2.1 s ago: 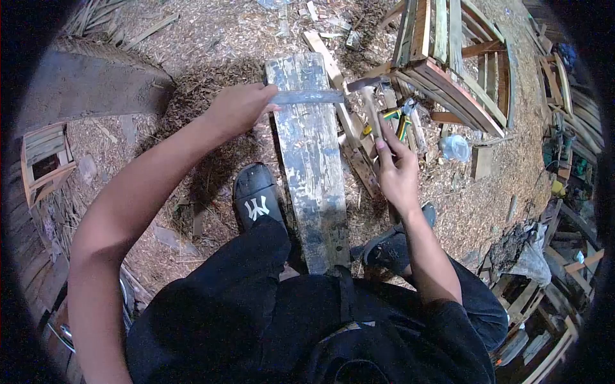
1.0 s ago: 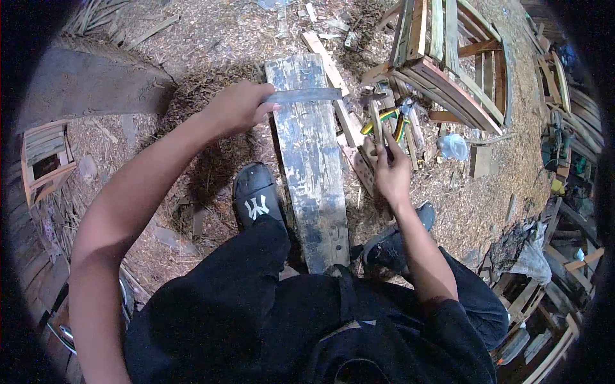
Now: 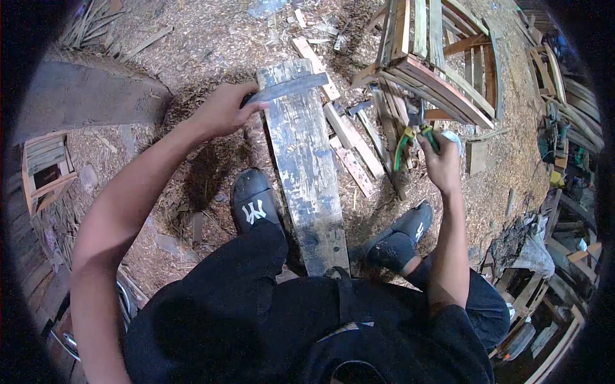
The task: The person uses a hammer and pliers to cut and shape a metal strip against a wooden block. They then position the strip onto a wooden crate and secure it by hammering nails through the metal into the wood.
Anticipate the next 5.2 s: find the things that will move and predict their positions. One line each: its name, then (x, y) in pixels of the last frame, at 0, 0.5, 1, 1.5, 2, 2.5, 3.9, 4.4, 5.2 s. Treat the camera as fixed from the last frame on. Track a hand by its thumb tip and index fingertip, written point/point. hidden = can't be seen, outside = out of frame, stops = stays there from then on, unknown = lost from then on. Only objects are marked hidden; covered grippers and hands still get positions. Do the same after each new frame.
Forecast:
flat metal strip: (288, 88) (296, 99) (295, 103) (296, 105) (297, 106) (296, 113) (302, 102) (290, 95) (293, 96)
green and yellow pliers: (416, 140) (339, 133) (341, 131) (345, 132) (346, 139) (345, 140) (355, 143) (395, 126) (385, 102)
left hand: (265, 105)/(255, 96) (277, 113)/(267, 107) (276, 119)/(271, 109) (279, 119)/(275, 110) (271, 117)/(268, 106) (278, 124)/(265, 117) (290, 114)/(268, 112) (279, 105)/(255, 111) (279, 102)/(255, 112)
right hand: (424, 137)/(427, 139) (345, 139)/(334, 136) (349, 132)/(328, 130) (356, 126)/(343, 117) (354, 132)/(341, 129) (350, 136)/(340, 131) (360, 137)/(353, 133) (405, 134)/(411, 123) (380, 150)/(364, 147)

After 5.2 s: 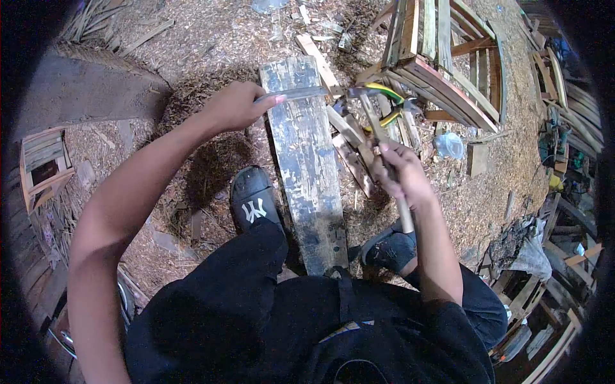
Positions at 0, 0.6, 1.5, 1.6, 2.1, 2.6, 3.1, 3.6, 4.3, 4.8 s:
flat metal strip: (296, 93) (305, 92) (305, 93) (305, 93) (301, 97) (307, 94) stops
wooden-handled hammer: (379, 132) (359, 120) (365, 124) (370, 118) (363, 122) (369, 121) (373, 120) (362, 127) stops
left hand: (282, 100)/(257, 109) (286, 97)/(261, 105) (286, 100)/(260, 102) (286, 100)/(260, 102) (279, 109)/(259, 98) (290, 105)/(271, 91) (288, 104)/(269, 92) (290, 105)/(270, 92) (295, 108)/(270, 102) (294, 108)/(269, 102)
right hand: (384, 151)/(368, 147) (365, 141)/(366, 113) (371, 139)/(369, 118) (373, 136)/(372, 114) (370, 142)/(368, 115) (375, 141)/(376, 113) (376, 146)/(376, 118) (366, 150)/(369, 123) (364, 146)/(370, 124) (363, 141)/(368, 119)

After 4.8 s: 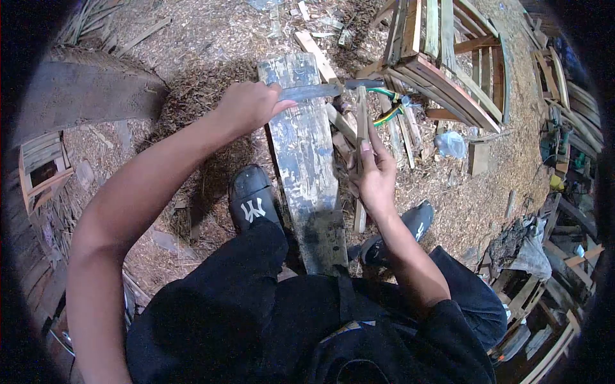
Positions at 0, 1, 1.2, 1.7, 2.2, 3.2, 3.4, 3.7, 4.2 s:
wooden-handled hammer: (362, 126) (368, 125) (364, 125) (367, 122) (369, 115) (371, 113) (362, 121) (359, 124) (367, 125)
right hand: (364, 140)/(368, 118) (369, 143)/(375, 118) (363, 143)/(367, 117) (368, 142)/(371, 115) (378, 142)/(376, 110) (378, 150)/(375, 111) (374, 153)/(367, 118) (371, 155)/(365, 122) (372, 146)/(374, 119)

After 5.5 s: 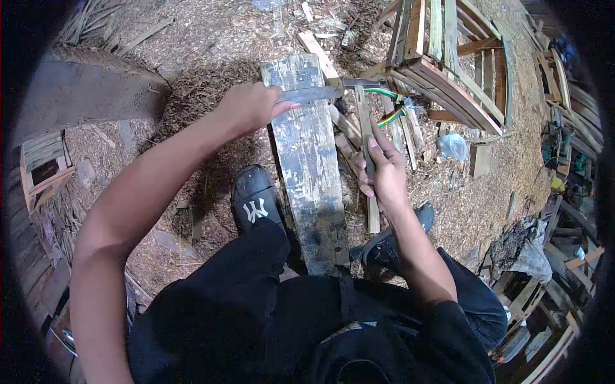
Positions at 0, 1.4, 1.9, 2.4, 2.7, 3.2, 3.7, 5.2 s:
left hand: (296, 107)/(269, 105) (291, 110)/(265, 103) (289, 112)/(266, 102) (291, 112)/(269, 102) (290, 111)/(264, 104) (291, 111)/(267, 104) (289, 112)/(267, 101) (300, 103)/(279, 91)
right hand: (372, 140)/(370, 120) (382, 140)/(378, 121) (380, 140)/(376, 121) (379, 142)/(375, 120) (381, 139)/(378, 119) (376, 144)/(370, 124) (379, 142)/(371, 123) (382, 157)/(374, 121)

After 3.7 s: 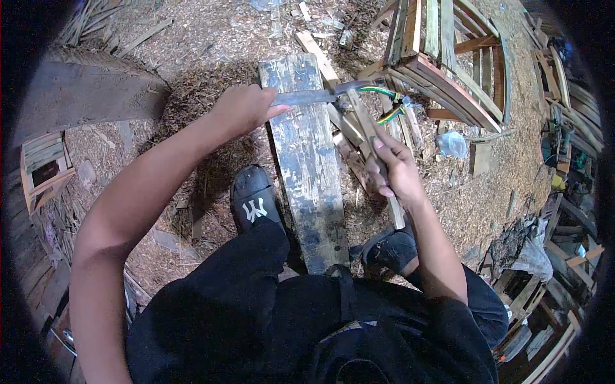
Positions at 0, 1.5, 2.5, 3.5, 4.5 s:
left hand: (288, 111)/(265, 101) (298, 103)/(277, 91) stops
right hand: (377, 140)/(369, 122) (380, 155)/(372, 119) (378, 140)/(380, 114) (374, 150)/(372, 114) (377, 156)/(371, 121)

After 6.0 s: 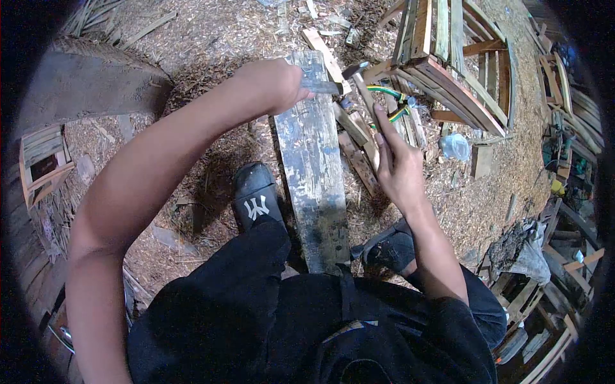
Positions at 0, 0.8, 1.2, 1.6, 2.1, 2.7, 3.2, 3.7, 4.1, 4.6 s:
flat metal strip: (320, 87) (321, 87) (317, 88) (307, 90) (308, 91) (308, 84) (307, 84) (305, 87) (307, 100) (303, 107)
wooden-handled hammer: (373, 110) (378, 110) (382, 110) (380, 116) (374, 119) (375, 138) (374, 135) (374, 135) hidden hidden
green and yellow pliers: (398, 103) (398, 103) (398, 103) (398, 103) (398, 103) (398, 103) (404, 97) (406, 143) (368, 152) (352, 147)
left hand: (311, 95)/(276, 93) (311, 97)/(277, 92) (306, 100)/(275, 95) (293, 105)/(268, 102) (291, 104)/(268, 99) (298, 96)/(271, 101) (296, 95)/(269, 99) (291, 98)/(266, 102) (290, 110)/(268, 104) (292, 117)/(276, 105)
right hand: (379, 141)/(375, 109) (383, 134)/(379, 106) (387, 130)/(387, 104) (385, 136)/(385, 110) (379, 134)/(377, 110) (387, 154)/(388, 148) (405, 102)/(409, 109) (410, 167)/(410, 153) (386, 184)/(380, 165) (371, 172)/(360, 160)

